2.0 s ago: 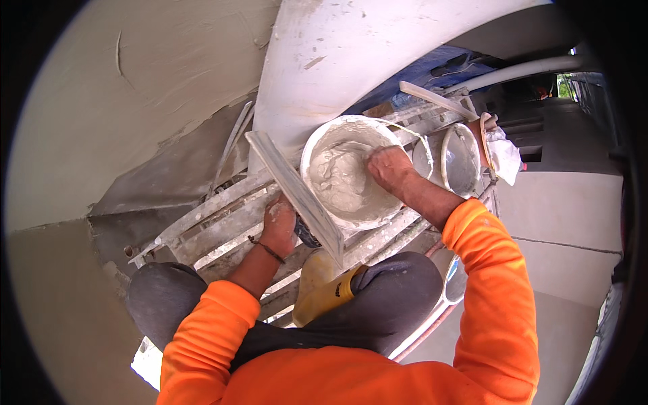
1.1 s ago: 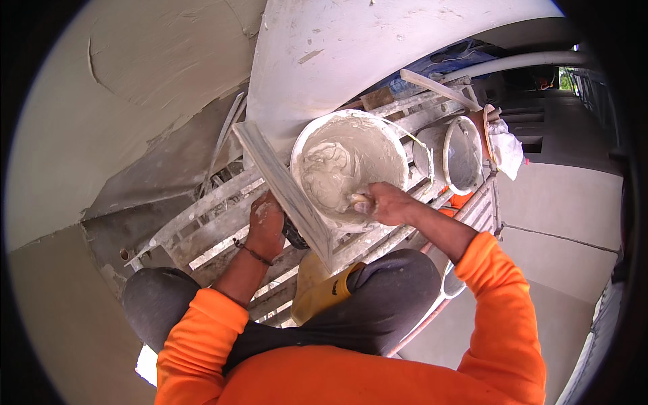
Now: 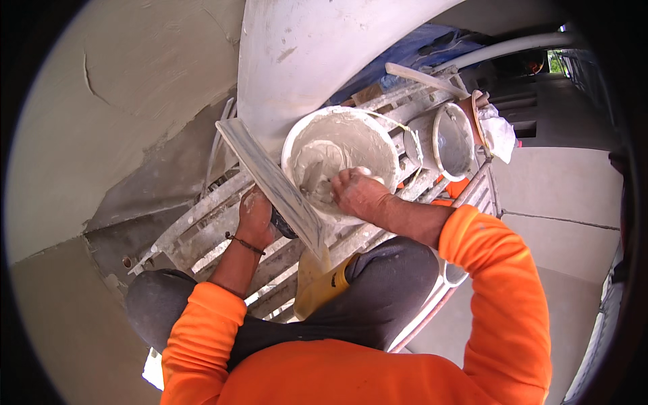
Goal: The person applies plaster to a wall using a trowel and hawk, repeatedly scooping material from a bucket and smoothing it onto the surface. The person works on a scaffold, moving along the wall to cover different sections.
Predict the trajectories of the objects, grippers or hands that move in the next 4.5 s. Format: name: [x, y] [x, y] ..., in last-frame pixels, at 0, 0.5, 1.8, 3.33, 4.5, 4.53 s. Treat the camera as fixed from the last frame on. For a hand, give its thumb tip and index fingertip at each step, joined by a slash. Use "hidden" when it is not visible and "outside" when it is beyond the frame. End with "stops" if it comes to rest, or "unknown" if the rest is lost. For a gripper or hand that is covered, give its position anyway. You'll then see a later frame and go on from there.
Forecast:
large rectangular plastering trowel: [273, 189] [273, 184] [282, 179] [272, 181] stops
small wooden-handled scoop trowel: [322, 180] [344, 159] [353, 176] [345, 199] [336, 176] [336, 177]
right hand: [351, 199]/[344, 189] [358, 166]/[358, 163] [365, 189]/[371, 181] [367, 210]/[366, 204] [355, 189]/[350, 181] [360, 191]/[354, 183]

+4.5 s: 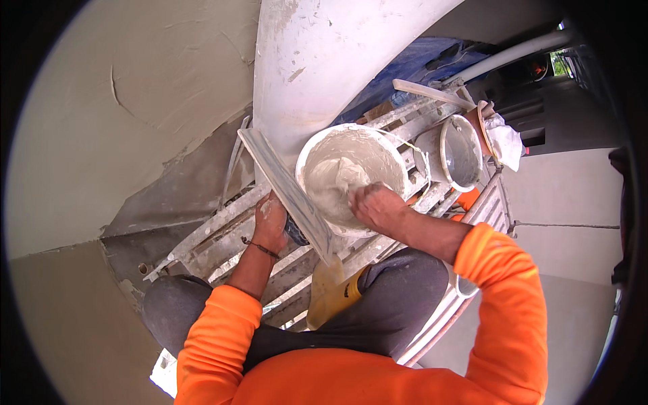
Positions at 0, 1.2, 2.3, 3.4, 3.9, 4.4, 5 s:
large rectangular plastering trowel: [289, 195] [300, 200] [298, 199] [311, 198] [295, 198] [302, 203] [313, 186]
small wooden-handled scoop trowel: [347, 190] [369, 206] [341, 176] [366, 213] [362, 187] [358, 189] [379, 204]
left hand: [280, 184]/[292, 185] [291, 189]/[300, 192] [288, 193]/[302, 184] [294, 194]/[308, 192] [287, 188]/[298, 186] [307, 201]/[308, 192] [298, 186]/[305, 195]
right hand: [370, 203]/[365, 196] [387, 215]/[389, 208] [363, 186]/[361, 180] [381, 218]/[382, 209] [376, 198]/[376, 192] [377, 198]/[374, 193] [395, 211]/[387, 202]

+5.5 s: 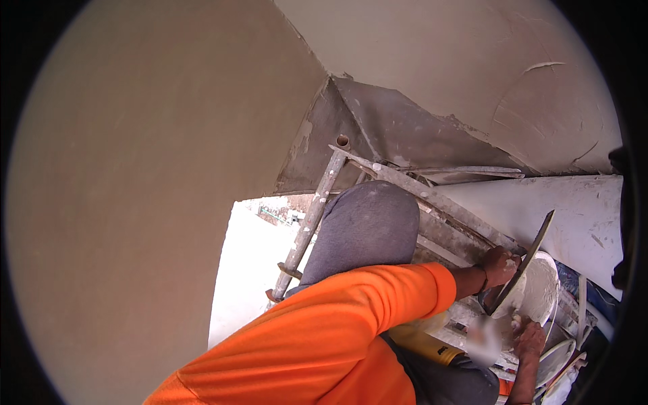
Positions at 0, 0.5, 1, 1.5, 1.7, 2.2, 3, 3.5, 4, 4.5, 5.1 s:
large rectangular plastering trowel: [521, 265] [523, 266] [520, 267] [504, 278] [502, 268] [495, 267] stops
small wooden-handled scoop trowel: [516, 320] [517, 310] [520, 297] [520, 295] [508, 319] [510, 319] [522, 315] [512, 332] [515, 318] [523, 311] [508, 319]
left hand: [516, 259]/[509, 264] [516, 257]/[508, 263] [513, 258]/[506, 263] [504, 270]/[506, 270] [507, 261]/[509, 266] [498, 255]/[504, 260] [502, 255]/[505, 260] [503, 258]/[506, 263] [499, 260]/[502, 263] stops
right hand: [519, 331]/[529, 325] [516, 322]/[522, 316] [519, 317]/[525, 305] [516, 318]/[519, 310] [512, 339]/[512, 336] [507, 333]/[507, 330] [522, 340]/[523, 338] [513, 347]/[513, 346] [505, 337]/[505, 335] [516, 327]/[515, 322] [500, 326]/[505, 322]

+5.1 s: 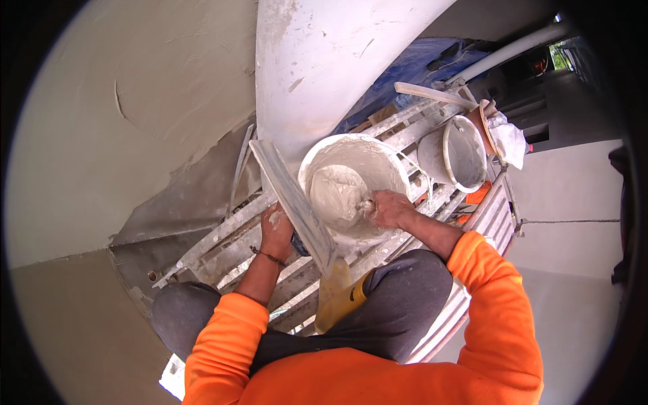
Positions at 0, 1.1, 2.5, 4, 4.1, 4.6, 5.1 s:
large rectangular plastering trowel: [294, 207] [347, 206] [145, 262] [103, 246] [110, 249] [116, 230] [119, 221]
small wooden-handled scoop trowel: [359, 207] [361, 174] [349, 199] [353, 189] stops
left hand: [287, 202]/[294, 198] [327, 186]/[348, 183] [132, 250]/[146, 232] [102, 253]/[100, 241] [106, 256]/[108, 243] [120, 246]/[116, 232] [126, 223]/[121, 217]
right hand: [368, 214]/[371, 204] [397, 206]/[398, 192] [358, 222]/[361, 212] [135, 240]/[126, 229] [139, 240]/[132, 230] [158, 227]/[149, 215] [249, 240]/[237, 228]

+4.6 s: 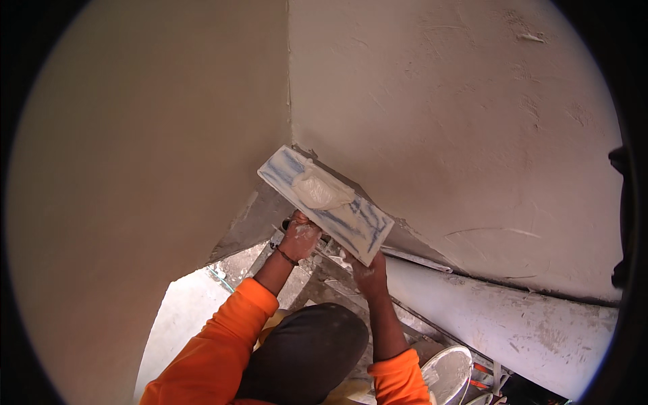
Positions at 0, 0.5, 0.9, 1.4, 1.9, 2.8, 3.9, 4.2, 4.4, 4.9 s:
large rectangular plastering trowel: [326, 204] [327, 189] [336, 175] [426, 67] hidden [327, 178] [406, 46] hidden hidden hidden
left hand: [313, 219]/[324, 205] [328, 199]/[331, 190] [339, 183]/[344, 181] [418, 54]/[403, 59] unknown
right hand: [349, 257]/[356, 241] [362, 335]/[367, 318] [360, 336]/[366, 321] [363, 331]/[370, 315] [369, 326]/[376, 311] [364, 347]/[373, 337] outside outside unknown

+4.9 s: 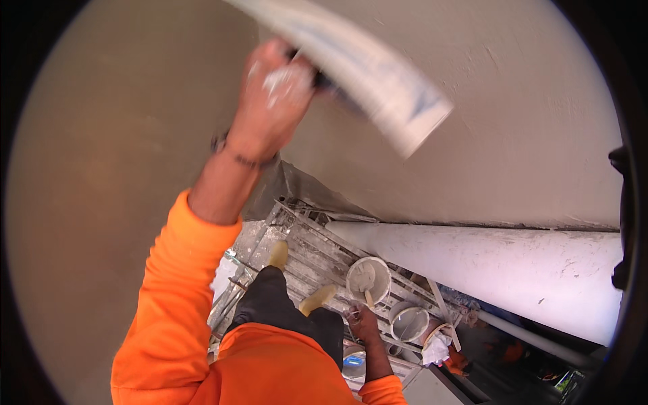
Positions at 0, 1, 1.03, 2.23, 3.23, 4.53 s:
large rectangular plastering trowel: [349, 66] [311, 275] [311, 274] [344, 255] [343, 253] [313, 186]
left hand: [322, 70]/[322, 75] [304, 283]/[308, 280] [305, 283]/[308, 279] [331, 257]/[337, 256] [329, 255]/[335, 252] [315, 190]/[314, 186]
right hand: [347, 314]/[353, 304] [366, 297]/[370, 299] [367, 297]/[370, 299] [368, 304]/[372, 302] [366, 306]/[372, 300] [322, 248]/[326, 234]

